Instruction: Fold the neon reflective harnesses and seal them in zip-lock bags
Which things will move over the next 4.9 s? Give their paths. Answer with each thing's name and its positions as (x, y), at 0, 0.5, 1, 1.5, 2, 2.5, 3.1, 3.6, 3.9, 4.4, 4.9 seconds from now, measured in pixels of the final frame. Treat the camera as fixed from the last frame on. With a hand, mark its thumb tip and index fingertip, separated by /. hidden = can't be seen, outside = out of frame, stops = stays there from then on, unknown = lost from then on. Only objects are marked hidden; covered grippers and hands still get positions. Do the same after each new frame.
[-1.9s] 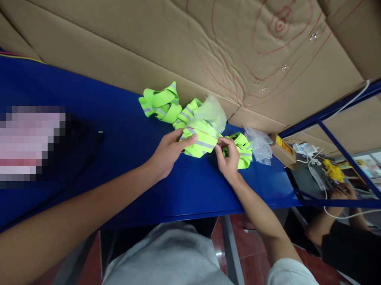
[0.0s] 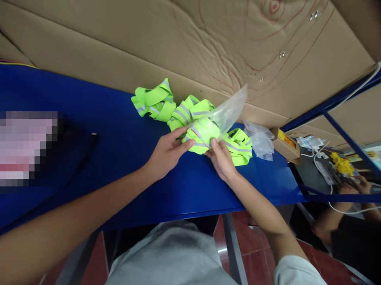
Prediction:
neon reflective harness: (202, 135) (209, 142) (227, 133) (189, 142) (212, 131) (187, 130) (193, 170) (190, 170) (187, 168) (188, 169) (190, 173)
clear zip-lock bag: (218, 120) (229, 123) (247, 115) (183, 102) (212, 130) (191, 138) (193, 161) (191, 160) (188, 159) (189, 160) (191, 163)
left hand: (201, 142)/(199, 128) (202, 145)/(203, 141) (193, 130)/(200, 130) (198, 137)/(189, 124) (211, 155)/(206, 141) (197, 134)/(200, 147) (204, 150)/(202, 138) (192, 126)/(201, 140) (184, 122)/(194, 130) (182, 124)/(194, 130) (187, 126)/(199, 132)
right hand: (212, 139)/(207, 136) (202, 153)/(200, 141) (223, 136)/(220, 134) (201, 158)/(191, 148) (217, 151)/(209, 138) (202, 161)/(215, 130) (213, 142)/(210, 146) (213, 137)/(212, 142) (215, 137)/(212, 142) (216, 138)/(215, 143) (215, 140)/(215, 144)

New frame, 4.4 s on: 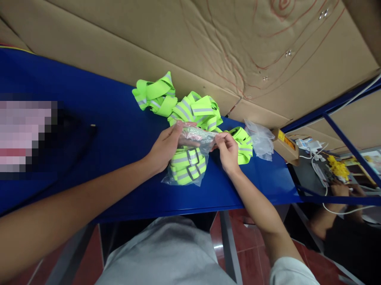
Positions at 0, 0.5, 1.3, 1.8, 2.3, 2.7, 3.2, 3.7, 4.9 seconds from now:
neon reflective harness: (188, 165) (190, 169) (192, 175) (193, 177) (192, 177) (193, 177) (194, 177) (195, 180) (96, 84)
clear zip-lock bag: (189, 156) (191, 159) (192, 164) (193, 167) (192, 167) (192, 171) (193, 173) (194, 177) (78, 67)
left hand: (184, 119)/(195, 126) (189, 121)/(200, 129) (195, 129)/(205, 136) (198, 133)/(206, 137) (204, 141)/(203, 141) (202, 145)/(204, 145) (203, 147)/(199, 150) (203, 147)/(204, 155) (44, 1)/(63, 23)
right hand: (217, 135)/(216, 140) (216, 137)/(216, 142) (210, 142)/(212, 146) (208, 148)/(211, 150) (207, 147)/(209, 148) (204, 151)/(206, 151) (204, 151)/(205, 151) (204, 151)/(206, 151) (192, 160)/(188, 149)

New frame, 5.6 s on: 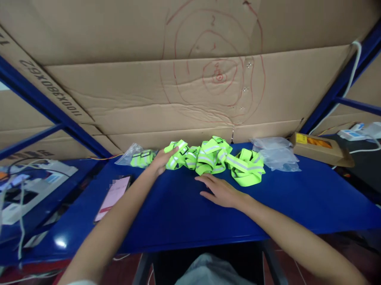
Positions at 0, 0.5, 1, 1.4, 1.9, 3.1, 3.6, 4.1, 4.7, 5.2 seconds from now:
neon reflective harness: (179, 155) (179, 185) (152, 214) (172, 234) (202, 209) (199, 210) (207, 212) (206, 212) (201, 218) (208, 232)
right hand: (201, 193)/(195, 180) (196, 200)/(196, 167) (202, 192)/(197, 180) (200, 195)/(197, 179) (206, 173)/(208, 170) (201, 188)/(203, 171) (210, 181)/(209, 173) (204, 192)/(199, 177) (216, 169)/(224, 166) (258, 146)/(252, 148)

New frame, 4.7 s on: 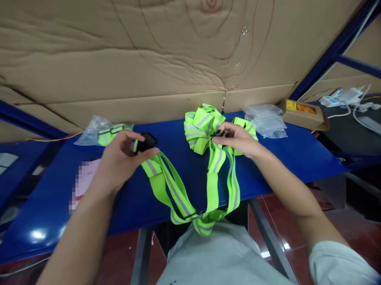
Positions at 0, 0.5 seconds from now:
neon reflective harness: (199, 190) (208, 201)
left hand: (159, 150)/(142, 141) (127, 144)/(117, 139)
right hand: (211, 140)/(219, 136) (259, 111)/(252, 114)

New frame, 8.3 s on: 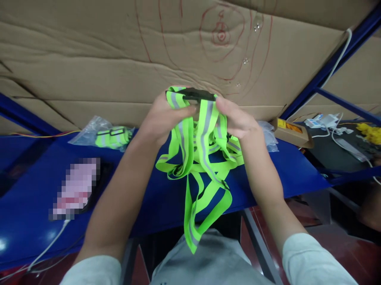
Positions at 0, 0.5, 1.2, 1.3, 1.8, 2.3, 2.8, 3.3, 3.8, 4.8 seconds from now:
neon reflective harness: (196, 154) (192, 151) (195, 146) (195, 147) (191, 160) (195, 155) (190, 159) (199, 141) (191, 155) (144, 97)
left hand: (207, 110)/(196, 93) (193, 98)/(195, 104) (210, 121)/(209, 109) (210, 121)/(209, 109) (209, 137)/(212, 125) (214, 143)/(219, 136) (211, 140)/(213, 128) (215, 149)/(217, 147) (213, 137)/(216, 132) (136, 79)/(128, 64)
right hand: (208, 92)/(192, 107) (201, 85)/(190, 104) (202, 85)/(188, 108) (202, 87)/(191, 110) (196, 126)/(194, 105) (200, 102)/(208, 110) (189, 122)/(193, 126) (203, 98)/(212, 120) (190, 116)/(187, 116) (189, 123)/(186, 120)

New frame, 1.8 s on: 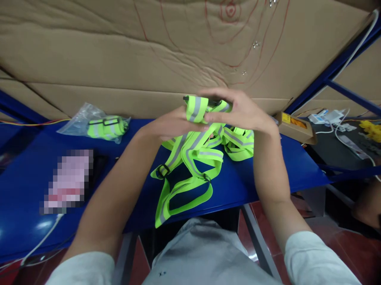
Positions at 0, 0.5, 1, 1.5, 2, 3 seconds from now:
neon reflective harness: (192, 154) (196, 148) (191, 153) (202, 133) (192, 149) (139, 80)
left hand: (212, 129)/(216, 116) (219, 137)/(223, 128) (215, 133)/(217, 120) (220, 142)/(221, 140) (217, 129)/(221, 124) (128, 57)/(118, 38)
right hand: (199, 116)/(197, 92) (205, 88)/(213, 99) (191, 111)/(195, 116) (209, 82)/(217, 111) (192, 105)/(188, 104) (190, 114)/(186, 110)

